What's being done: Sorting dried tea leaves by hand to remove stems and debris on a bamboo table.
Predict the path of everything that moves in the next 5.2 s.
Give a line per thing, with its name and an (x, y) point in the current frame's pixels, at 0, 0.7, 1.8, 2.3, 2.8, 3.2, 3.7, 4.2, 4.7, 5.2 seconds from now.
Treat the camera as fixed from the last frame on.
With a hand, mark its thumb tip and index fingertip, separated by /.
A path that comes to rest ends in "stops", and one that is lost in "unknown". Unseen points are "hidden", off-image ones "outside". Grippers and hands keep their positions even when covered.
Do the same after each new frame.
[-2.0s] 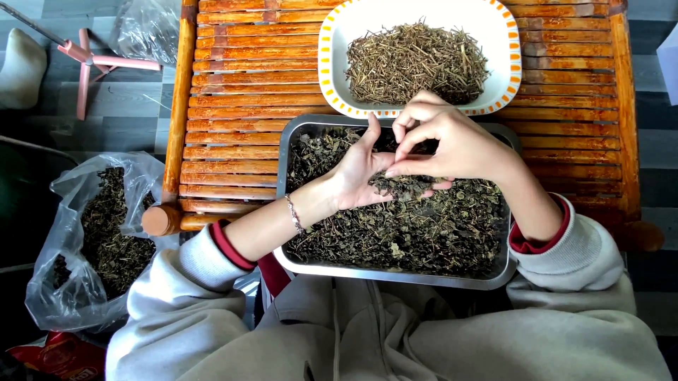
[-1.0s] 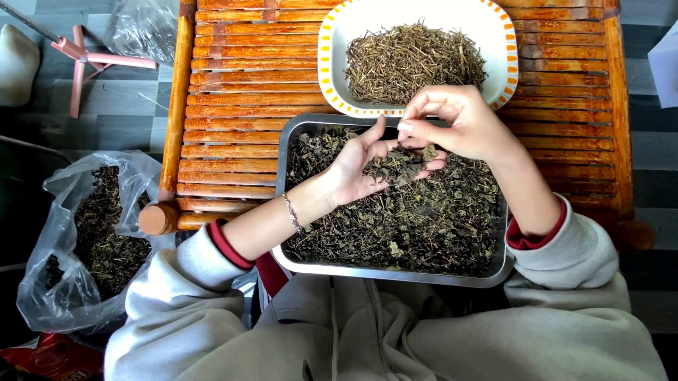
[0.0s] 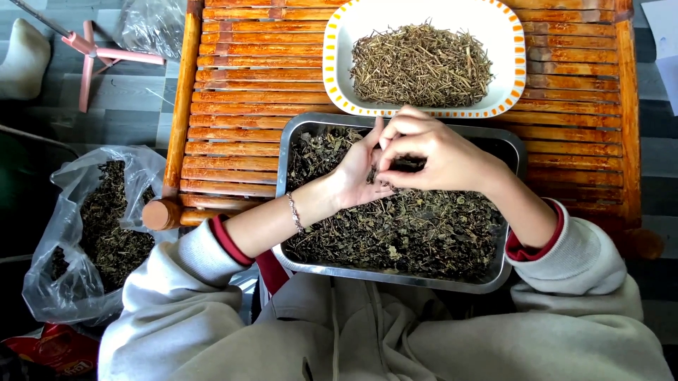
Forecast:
handful of dried tea leaves: (396, 167) (390, 159) (385, 154) (387, 156) (392, 152) (385, 154) stops
left hand: (383, 116)/(402, 155) (395, 132)/(418, 146) (385, 122)/(391, 136) (381, 116)/(405, 133) (396, 150)/(411, 139) (386, 142)/(394, 137) (377, 130)/(383, 141) (380, 135)/(408, 133) (394, 130)/(412, 128) (389, 134)/(404, 138)
right hand: (384, 178)/(387, 171) (398, 121)/(395, 117) (389, 156)/(391, 151) (393, 160)/(397, 155) (411, 125)/(404, 116) (402, 136)/(401, 133) (391, 157)/(391, 148) (396, 142)/(393, 137) (401, 134)/(398, 135) (405, 130)/(403, 128)

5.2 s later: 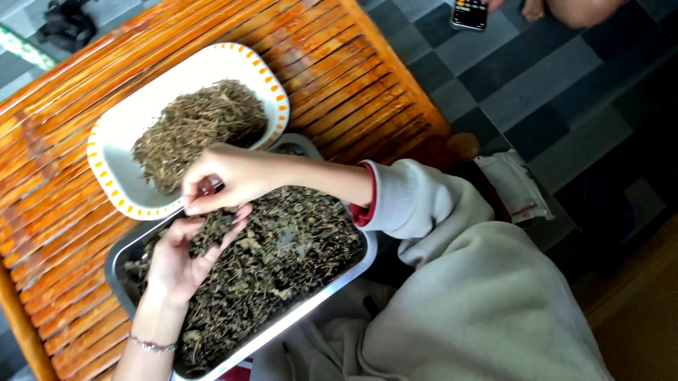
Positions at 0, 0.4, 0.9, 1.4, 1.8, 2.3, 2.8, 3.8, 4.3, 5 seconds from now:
left hand: (200, 216)/(225, 204) (205, 221)/(230, 196) (198, 218)/(206, 199) (201, 217)/(213, 199) (197, 216)/(209, 208) (194, 213)/(206, 209) (196, 213)/(212, 206) (213, 218)/(218, 203) (197, 216)/(212, 203) (210, 220)/(218, 203)
right hand: (190, 217)/(191, 214) (183, 163)/(167, 149) (212, 231)/(216, 223) (209, 227)/(215, 225) (216, 233)/(215, 229) (216, 233)/(207, 236) (205, 237)/(201, 236) (199, 231)/(201, 230) (196, 225)/(201, 225) (195, 227)/(198, 225)

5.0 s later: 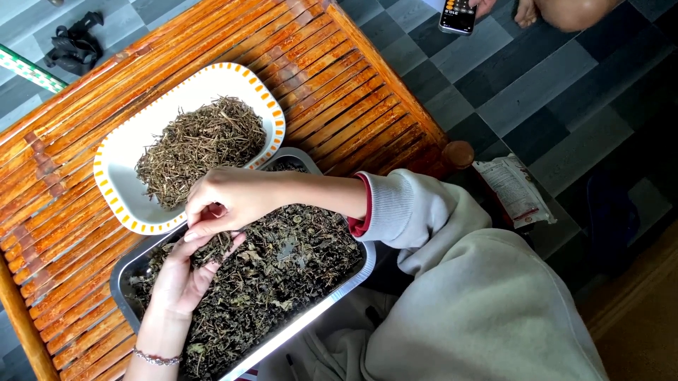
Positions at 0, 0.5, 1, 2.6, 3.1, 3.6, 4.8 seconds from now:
left hand: (211, 233)/(219, 216) (222, 241)/(228, 215) (216, 245)/(212, 234) unknown
right hand: (194, 241)/(198, 239) (194, 240)/(200, 239) (193, 235)/(199, 239) (245, 272)/(251, 262) (267, 275)/(285, 254) (265, 287)/(286, 257) (139, 22)/(152, 36)

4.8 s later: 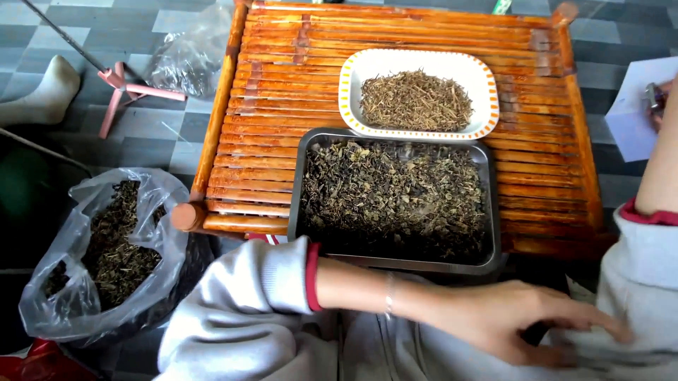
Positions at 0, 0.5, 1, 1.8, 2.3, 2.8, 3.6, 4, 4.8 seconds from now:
left hand: (566, 361)/(624, 341) (382, 204)/(400, 171) (394, 190)/(402, 177) (413, 176)/(417, 167) (396, 182)/(405, 178) (411, 172)/(420, 155) (409, 129)/(426, 151) (416, 134)/(428, 149) (411, 153)/(429, 140)
right hand: (532, 5)/(515, 17) (431, 201)/(426, 174) (418, 188)/(418, 175) (419, 159)/(415, 164) (456, 113)/(456, 90) (427, 180)/(427, 178) (421, 153)/(408, 148) (426, 149)/(412, 144) (428, 154)/(430, 151)

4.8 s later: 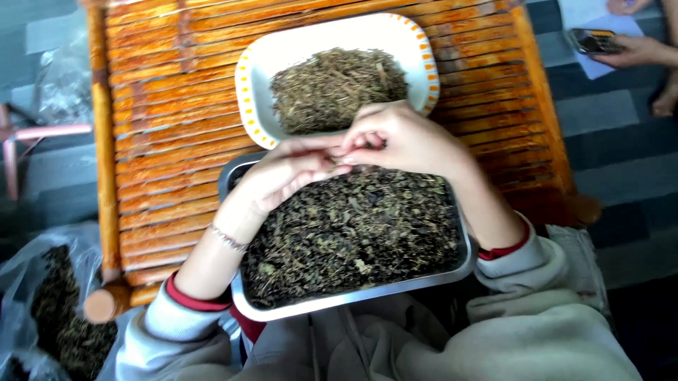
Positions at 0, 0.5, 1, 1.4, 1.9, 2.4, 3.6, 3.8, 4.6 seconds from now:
curled olive tea leaf with stem: (335, 160) (333, 165) (334, 164) (334, 166) (333, 167) (332, 173) (332, 174) (330, 174) hidden
left hand: (332, 164)/(351, 139) (331, 172)/(350, 144) (329, 173)/(347, 142) (332, 175)/(350, 142) (323, 173)/(342, 145) (323, 175)/(341, 146) (322, 173)/(340, 145) (319, 174)/(337, 149) (337, 179)/(357, 155)
right hand: (352, 162)/(352, 158) (346, 165)/(357, 167) (346, 168)/(352, 165) (348, 163)/(351, 167) (349, 155)/(350, 160) (350, 156)/(352, 160) (355, 158)/(357, 162) (355, 160)/(355, 163) (368, 108)/(363, 119)

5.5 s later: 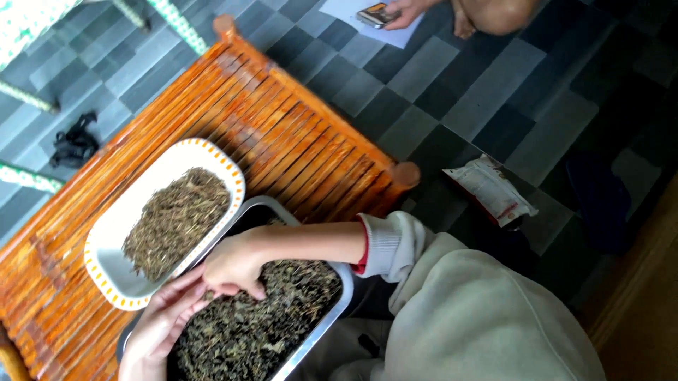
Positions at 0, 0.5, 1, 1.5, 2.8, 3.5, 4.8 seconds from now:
small pinch of dark tea leaf bits: hidden hidden hidden hidden (179, 298) (195, 293) (193, 292)
right hand: (263, 304)/(254, 287) (232, 282)/(227, 281) (199, 288)/(198, 288) (185, 295)/(185, 300) (168, 293)/(155, 298) (193, 297)/(189, 293) (173, 259)/(163, 260)

